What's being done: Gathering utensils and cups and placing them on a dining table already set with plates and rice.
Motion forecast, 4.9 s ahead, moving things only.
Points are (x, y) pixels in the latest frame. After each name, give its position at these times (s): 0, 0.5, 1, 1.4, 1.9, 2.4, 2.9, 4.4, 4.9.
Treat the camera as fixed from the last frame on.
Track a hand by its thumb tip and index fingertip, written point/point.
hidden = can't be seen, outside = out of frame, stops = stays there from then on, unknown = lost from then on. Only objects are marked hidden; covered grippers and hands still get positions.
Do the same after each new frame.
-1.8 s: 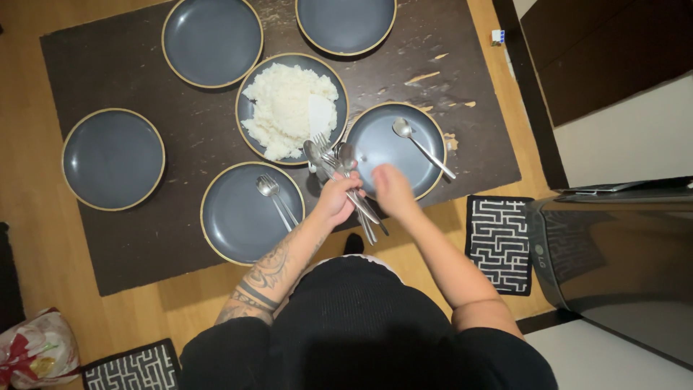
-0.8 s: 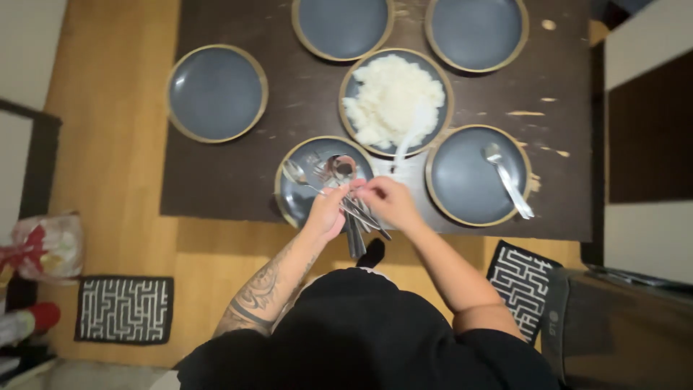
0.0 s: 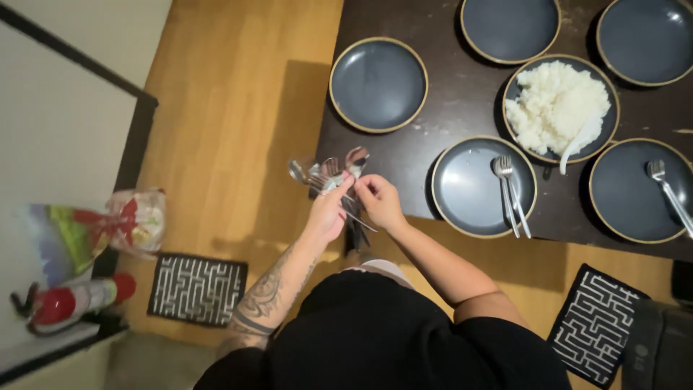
bunch of spoons and forks: (334, 191) (297, 138) (282, 88) (302, 66) (342, 64) (350, 41) (348, 40) outside outside
metal spoon: (356, 171) (387, 116) (389, 98) (379, 97) stops
metal fork: hidden hidden hidden hidden (355, 65) (391, 100) (391, 108) (379, 83) (379, 83)
left hand: (346, 181)/(350, 172) (304, 127)/(318, 123) (295, 86)/(309, 87) (316, 69)/(329, 73) (352, 70)/(362, 76) (361, 36)/(371, 46) (358, 38)/(369, 50) outside outside
right hand: (357, 185)/(357, 188) (391, 107)/(394, 113) (379, 106)/(392, 107) (307, 72)/(319, 76) (348, 71)/(352, 74) (389, 107)/(394, 109) (389, 114)/(389, 116) outside outside

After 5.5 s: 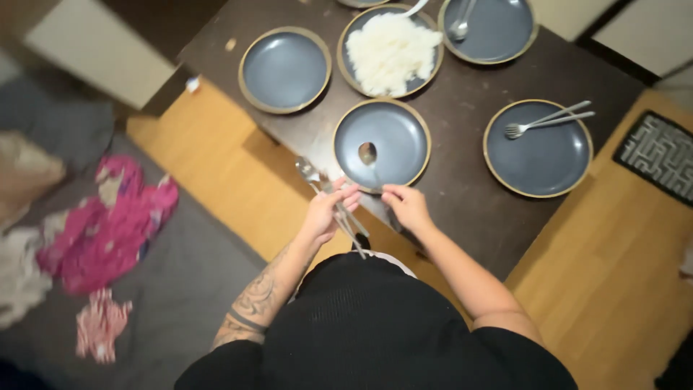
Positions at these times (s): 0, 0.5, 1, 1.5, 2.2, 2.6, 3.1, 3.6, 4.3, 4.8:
bunch of spoons and forks: (328, 198) (341, 133) (355, 97) (339, 100) (322, 92) (300, 82) hidden hidden hidden hidden
metal spoon: (375, 171) (403, 155) (406, 162) stops
metal fork: hidden hidden hidden (361, 135) (409, 150) (416, 159) stops
metal spoon: hidden hidden hidden hidden hidden (293, 74) (308, 84) (298, 71) (311, 84) (302, 83)
metal fork: hidden hidden hidden hidden hidden (302, 74) (253, 104) (275, 91) (315, 86) (310, 82)
left hand: (342, 190)/(344, 177) (354, 130)/(364, 120) (364, 98)/(381, 98) (349, 88)/(362, 88) (333, 87)/(340, 93) (303, 80)/(308, 85) (259, 93)/(262, 96) (277, 84)/(282, 88) (314, 92)/(315, 85) (313, 106)/(303, 79)
right hand: (383, 196)/(381, 190) (405, 167)/(409, 168) (348, 140)/(355, 138) (363, 148)/(381, 135) (407, 149)/(416, 140) (292, 97)/(294, 101) (310, 98)/(312, 101) (295, 87)/(302, 83) (314, 98)/(320, 92) (329, 128)/(343, 116)

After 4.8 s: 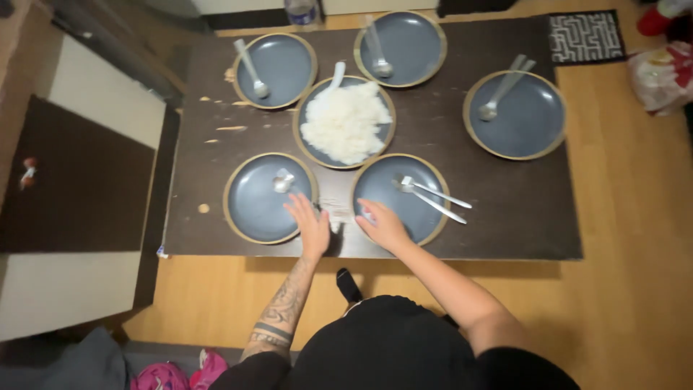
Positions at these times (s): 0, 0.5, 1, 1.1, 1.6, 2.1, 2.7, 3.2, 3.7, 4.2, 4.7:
left hand: (323, 210)/(299, 194) (548, 234)/(540, 192) (689, 157)/(692, 113) outside outside outside outside outside outside outside outside
right hand: (357, 221)/(359, 201) (593, 228)/(621, 198) outside outside outside outside outside outside outside outside outside

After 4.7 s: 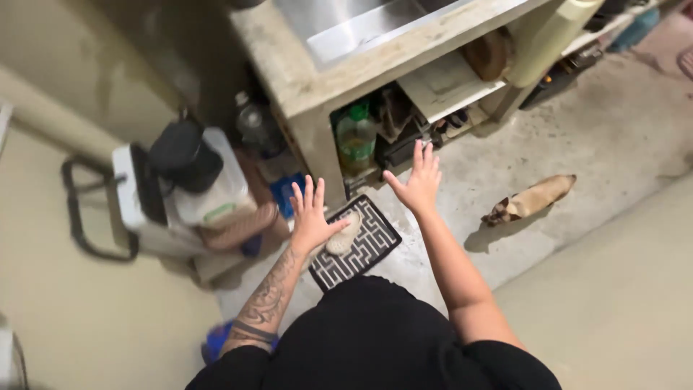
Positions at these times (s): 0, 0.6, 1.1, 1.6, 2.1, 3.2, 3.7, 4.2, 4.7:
left hand: (350, 225)/(320, 179) (427, 103)/(417, 60) (472, 4)/outside outside outside outside outside outside outside
right hand: (384, 174)/(420, 140) (448, 85)/(487, 46) outside outside outside outside outside outside outside

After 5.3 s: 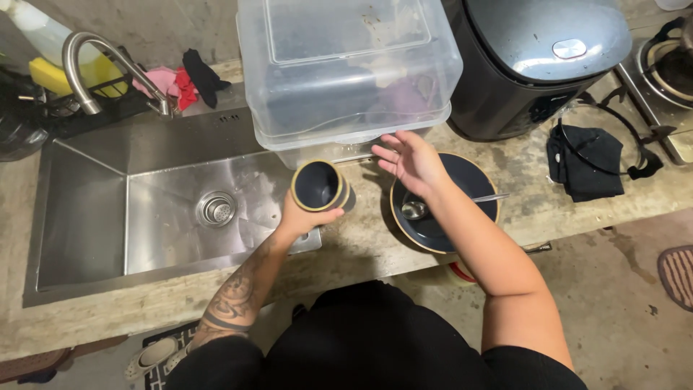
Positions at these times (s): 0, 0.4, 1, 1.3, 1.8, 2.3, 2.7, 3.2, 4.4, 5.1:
clear plastic dish box lid: (349, 67) (349, 63) (346, 32) (341, 35) (340, 47) (344, 67) (344, 67) hidden hidden hidden
gray gold-rimmed cup: (318, 186) (324, 153) (309, 106) (294, 99) (293, 113) (313, 168) (192, 279) outside outside outside
gray gold-rimmed cup: (339, 197) (343, 179) (334, 135) (318, 141) (318, 154) (325, 202) (228, 292) outside outside outside
gray gold-rimmed cup: hidden hidden (367, 106) (363, 107) (394, 133) (381, 181) (252, 257) outside outside outside
left hand: (338, 209)/(327, 180) (344, 183)/(335, 154) (334, 150)/(315, 87) (316, 143)/(305, 99) (315, 156)/(304, 103) (327, 199)/(316, 158) (225, 300)/(200, 269) outside outside outside
right hand: (401, 132)/(390, 131) (403, 127)/(396, 130) (355, 113)/(382, 105) (357, 125)/(379, 109) (410, 122)/(423, 116) (414, 174)/(398, 174) (289, 264)/(259, 247) outside outside outside

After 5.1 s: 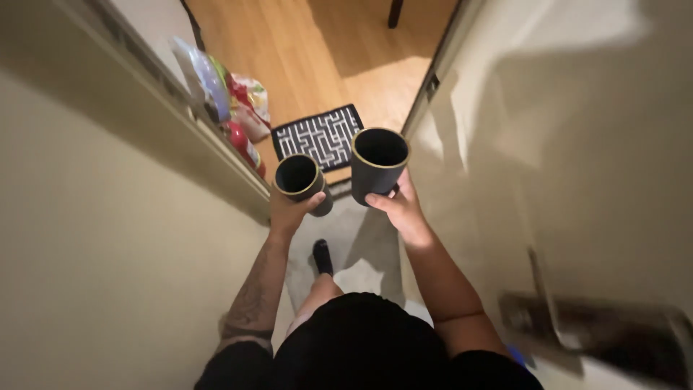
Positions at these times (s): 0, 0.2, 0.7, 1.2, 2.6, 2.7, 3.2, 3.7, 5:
gray gold-rimmed cup: (298, 177) (301, 120) outside outside outside outside outside outside outside
gray gold-rimmed cup: (316, 200) (314, 146) outside outside outside outside outside outside outside
gray gold-rimmed cup: (378, 165) (368, 102) outside outside outside outside stops
left hand: (322, 194)/(306, 169) (321, 140)/(307, 114) outside outside outside outside outside outside outside
right hand: (368, 197)/(381, 149) (355, 143)/(373, 104) outside outside outside outside outside outside outside

